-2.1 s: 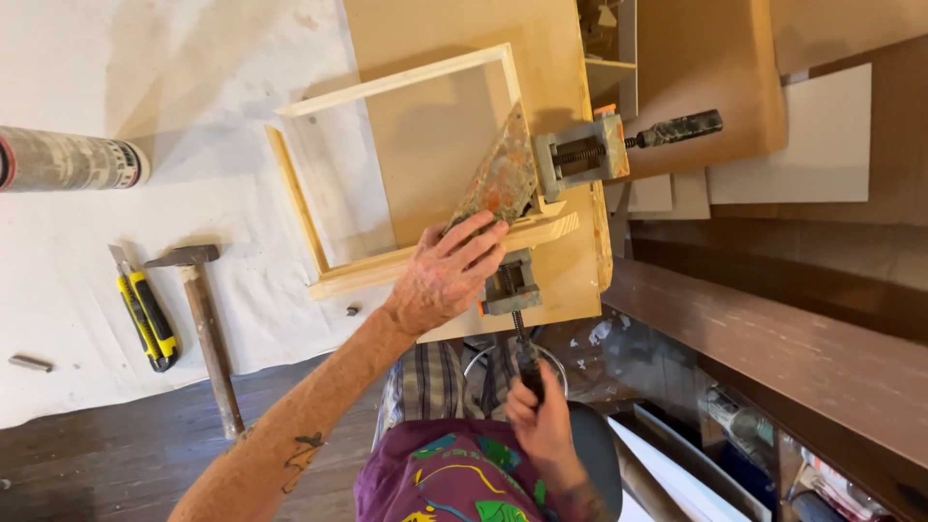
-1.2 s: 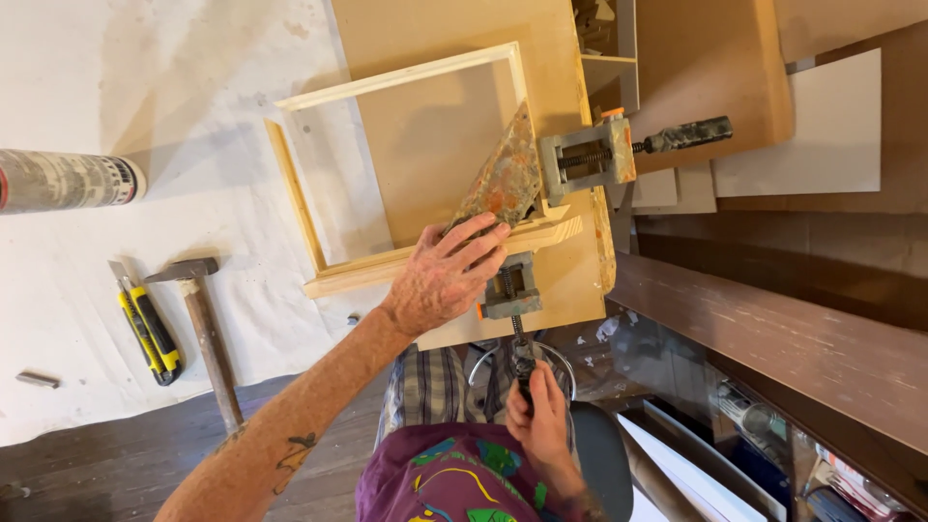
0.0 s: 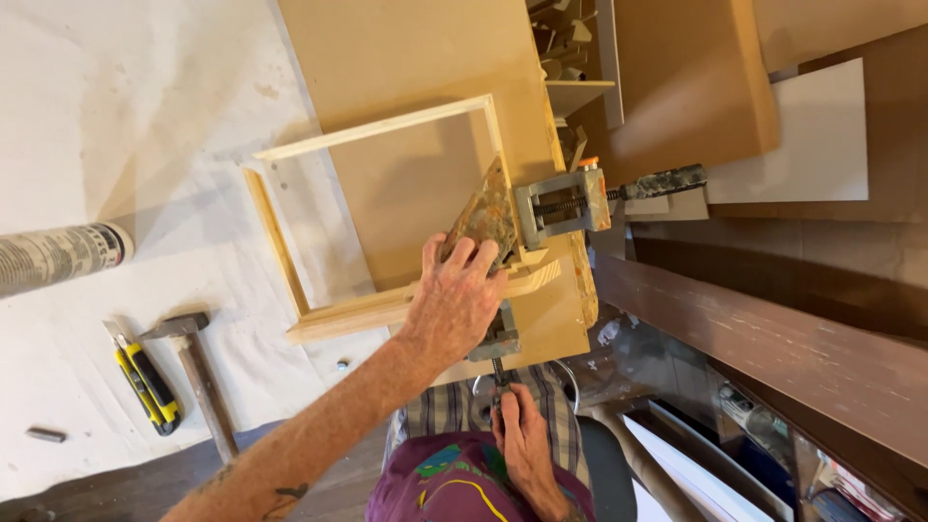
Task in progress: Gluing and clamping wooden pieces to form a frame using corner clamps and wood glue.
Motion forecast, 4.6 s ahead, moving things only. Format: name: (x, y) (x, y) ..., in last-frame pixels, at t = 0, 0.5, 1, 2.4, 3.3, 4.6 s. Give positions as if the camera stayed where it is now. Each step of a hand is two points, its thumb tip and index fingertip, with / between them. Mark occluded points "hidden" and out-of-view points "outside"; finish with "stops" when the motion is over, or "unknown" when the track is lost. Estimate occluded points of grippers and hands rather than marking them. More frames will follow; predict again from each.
left hand: (475, 285)/(479, 286) (502, 294)/(502, 264) (514, 299)/(510, 261) (516, 288)/(524, 257) stops
right hand: (503, 388)/(488, 399) (538, 360)/(525, 349) (485, 92)/(472, 96) (671, 191)/(660, 169) (647, 167)/(647, 165) (616, 212)/(634, 172)

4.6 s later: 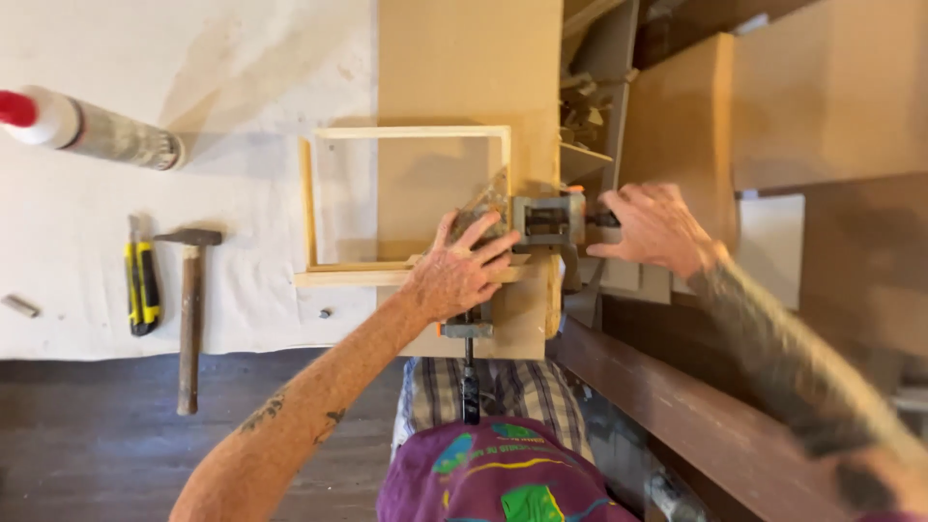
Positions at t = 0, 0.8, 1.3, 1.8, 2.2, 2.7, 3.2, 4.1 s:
long mitred wooden strip: (403, 276) (397, 276) (418, 278) (416, 283) (424, 280) (432, 278) (454, 272) (446, 283)
corner clamp vise with black screw handle: (470, 348) (468, 352) (472, 327) stops
left hand: (498, 283)/(505, 259) (501, 286)/(504, 255) (395, 268)/(400, 261) (400, 268)/(408, 263) (405, 271)/(413, 260) (414, 261)/(424, 253) (484, 283)/(524, 270) (483, 281)/(511, 269)
right hand: (590, 244)/(611, 219) (458, 375)/(488, 367) (461, 304)/(522, 273) (471, 299)/(493, 278) (476, 300)/(495, 278) (478, 300)/(496, 278) (480, 298)/(496, 282) (508, 295)/(523, 266)

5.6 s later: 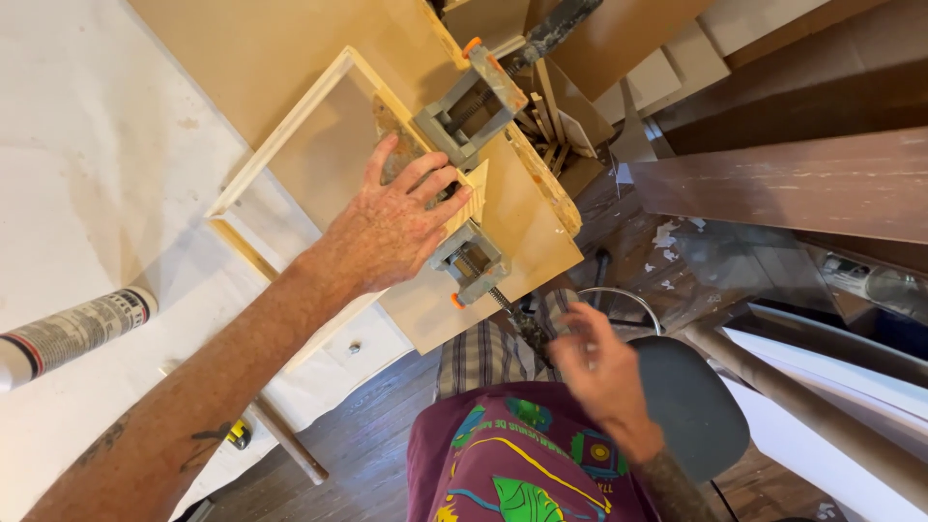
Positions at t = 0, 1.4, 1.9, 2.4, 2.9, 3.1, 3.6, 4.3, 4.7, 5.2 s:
left hand: (443, 233)/(461, 195) (450, 224)/(468, 190) (446, 226)/(457, 196) (451, 210)/(456, 192) (452, 210)/(463, 188) (444, 218)/(461, 199) (440, 342)/(426, 292) outside/(360, 461) outside/(280, 499) (389, 437)/(361, 414)
right hand: (569, 339)/(564, 312) (501, 339)/(528, 358) (497, 332)/(523, 345) (490, 231)/(497, 165) (582, 217)/(594, 154) (635, 206)/(602, 194) (632, 203)/(599, 194) outside outside/(385, 502) (393, 403)/(399, 392)

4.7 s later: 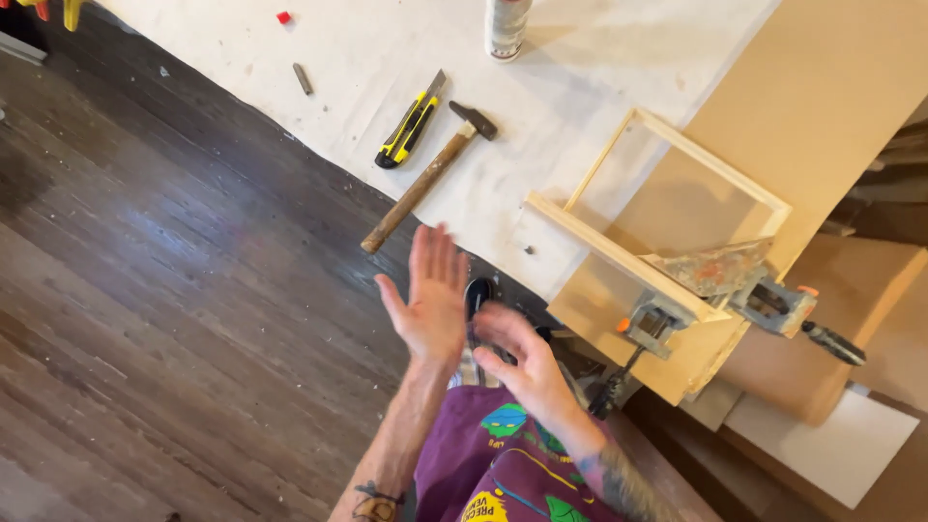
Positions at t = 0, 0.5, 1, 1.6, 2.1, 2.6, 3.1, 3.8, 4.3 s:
small dark metal nub: (529, 249) (529, 249) (536, 265) (546, 287) (540, 293) (543, 300) (546, 304) (527, 295) (527, 297)
tiny nail: hidden hidden hidden (553, 282) (545, 286) (550, 292) (553, 298) (541, 293) (533, 289)
left hand: (378, 283)/(429, 230) (525, 311)/(527, 278) (518, 254)/(526, 251) (544, 293)/(549, 284) (545, 299)/(548, 294) (544, 305)/(550, 300) (546, 305)/(553, 301) (526, 290)/(532, 288) (535, 295)/(533, 298)
right hand: (474, 357)/(467, 328) (516, 296)/(516, 296) (536, 303)/(539, 284) (551, 292)/(557, 269) (548, 292)/(545, 279) (545, 299)/(548, 286) (555, 304)/(558, 299) (529, 313)/(538, 307) (529, 297)/(534, 285)

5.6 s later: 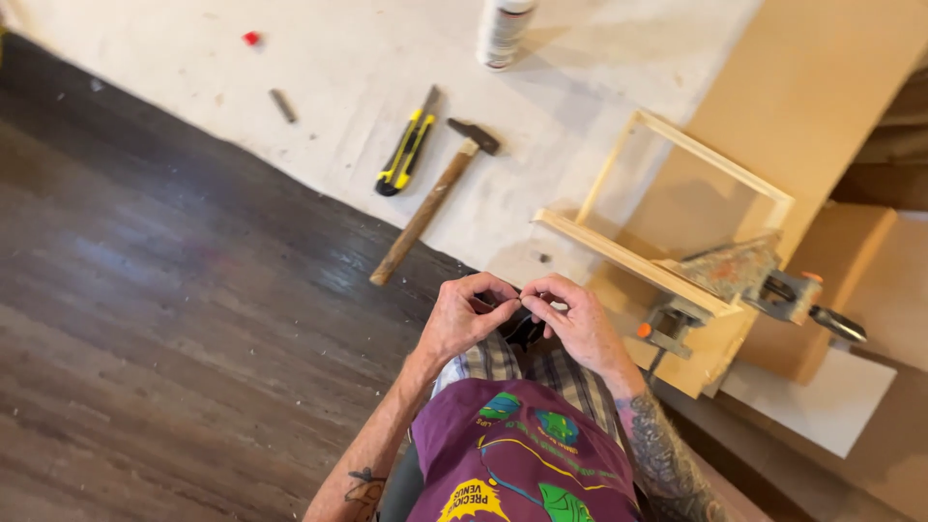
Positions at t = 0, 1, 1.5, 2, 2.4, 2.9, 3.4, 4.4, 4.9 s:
wooden-handled hammer: (431, 203) (707, 279) (796, 247) (758, 245) (754, 250) (753, 250) (817, 294) (774, 365) (799, 388)
tiny nail: (521, 297) (663, 341) (757, 304) (741, 300) (743, 300) (737, 298) (736, 300) (734, 301) hidden
left hand: (516, 306)/(515, 296) (662, 341)/(668, 342) (739, 304)/(739, 306) (727, 302)/(727, 305) (731, 301)/(730, 307) (729, 301)/(729, 304) (726, 302)/(726, 309) (721, 301)/(726, 306) (715, 318)/(734, 278)
right hand: (524, 300)/(520, 296) (725, 367)/(737, 353) (769, 310)/(791, 328) (748, 301)/(767, 316) (750, 301)/(768, 314) (743, 296)/(760, 307) (799, 352)/(807, 346) (793, 434)/(804, 396) (814, 459)/(811, 429)

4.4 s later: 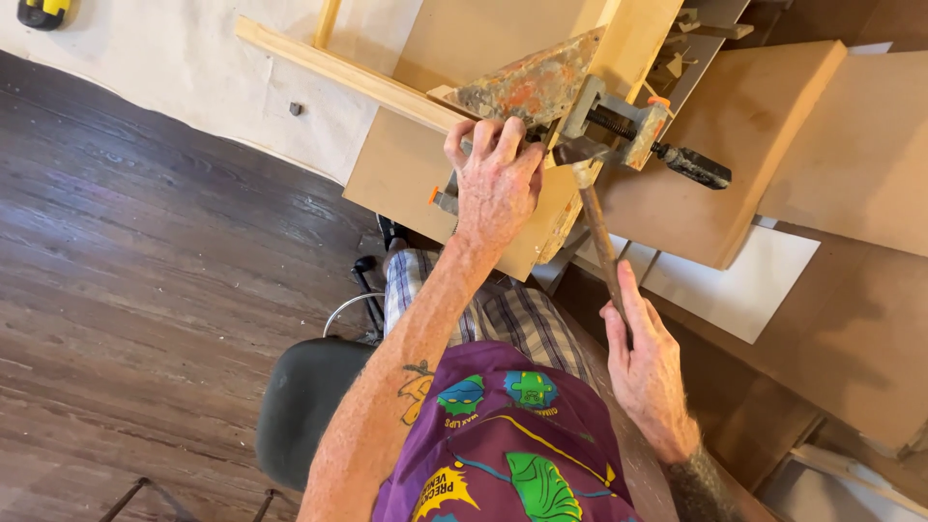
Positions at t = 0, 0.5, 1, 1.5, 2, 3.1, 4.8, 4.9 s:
wooden-handled hammer: (599, 232) (632, 260) (604, 245) (622, 218) (579, 220) (631, 240) (139, 85) (139, 85)
corner clamp vise with black screw handle: (447, 203) hidden hidden hidden hidden hidden (471, 188) (452, 206)
corner clamp vise with black screw handle: (651, 145) (651, 145) (651, 145) (651, 145) (651, 145) (651, 145) hidden (631, 124)
left hand: (532, 154)/(533, 157) (538, 181)/(532, 114) (515, 177)/(527, 69) (516, 172)/(526, 69) (517, 170)/(530, 67) (516, 171)/(529, 67) (459, 245)/(433, 253) (458, 249)/(428, 253)
right hand: (611, 314)/(626, 266) (635, 342)/(641, 308) (613, 324)/(627, 281) (614, 313)/(637, 271) (600, 302)/(616, 258) (641, 310)/(655, 266) unknown

